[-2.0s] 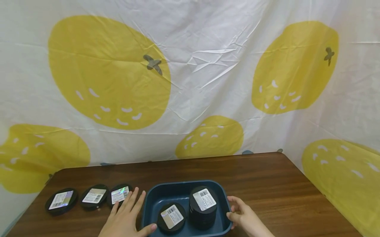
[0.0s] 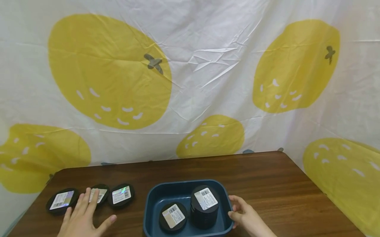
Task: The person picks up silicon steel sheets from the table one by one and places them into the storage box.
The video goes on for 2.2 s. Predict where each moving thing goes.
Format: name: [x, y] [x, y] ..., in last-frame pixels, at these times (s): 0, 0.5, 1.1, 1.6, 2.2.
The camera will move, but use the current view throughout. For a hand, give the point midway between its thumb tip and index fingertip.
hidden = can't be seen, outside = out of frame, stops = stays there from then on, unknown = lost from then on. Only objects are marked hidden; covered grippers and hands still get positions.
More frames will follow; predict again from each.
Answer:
left hand: [110, 194] [96, 196] [81, 199] [72, 197] [66, 194]

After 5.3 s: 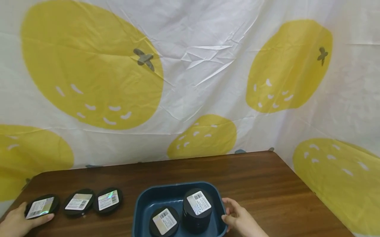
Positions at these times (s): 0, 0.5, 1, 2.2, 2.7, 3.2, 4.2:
black round disc with barcode label: hidden [36, 207] [31, 207] [26, 211] [27, 214] [38, 214] [72, 208]

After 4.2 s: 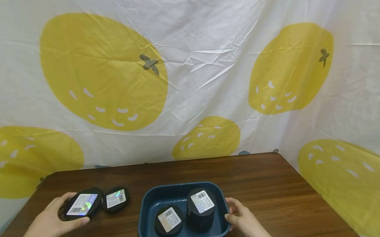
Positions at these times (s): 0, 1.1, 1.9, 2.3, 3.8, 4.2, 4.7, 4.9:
black round disc with barcode label: [83, 205] [119, 204] [154, 209] [161, 214] [171, 219] stops
left hand: [87, 197] [123, 198] [155, 203] [161, 205] [171, 211] [169, 210] stops

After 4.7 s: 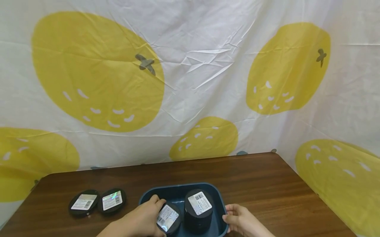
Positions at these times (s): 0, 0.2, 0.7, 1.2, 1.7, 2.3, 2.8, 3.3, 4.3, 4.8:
left hand: [165, 212] [165, 212] [166, 213] [165, 213] [163, 212] [167, 205] [160, 206] [151, 204] [126, 209] [110, 206]

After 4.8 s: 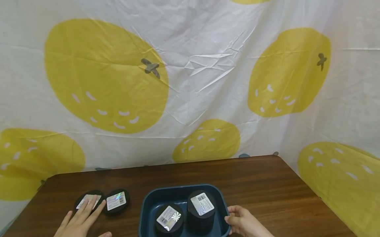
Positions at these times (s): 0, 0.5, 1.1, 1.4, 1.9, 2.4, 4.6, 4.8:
left hand: [114, 206] [101, 203] [92, 197] [90, 195] [92, 193] [92, 194] [88, 200] [86, 200]

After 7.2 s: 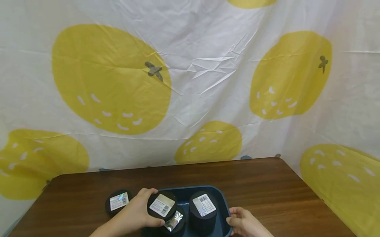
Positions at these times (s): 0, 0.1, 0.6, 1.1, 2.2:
black round disc with barcode label: [162, 205] [164, 207] [169, 212] [171, 213] [171, 214]
left hand: [162, 200] [164, 201] [168, 207] stops

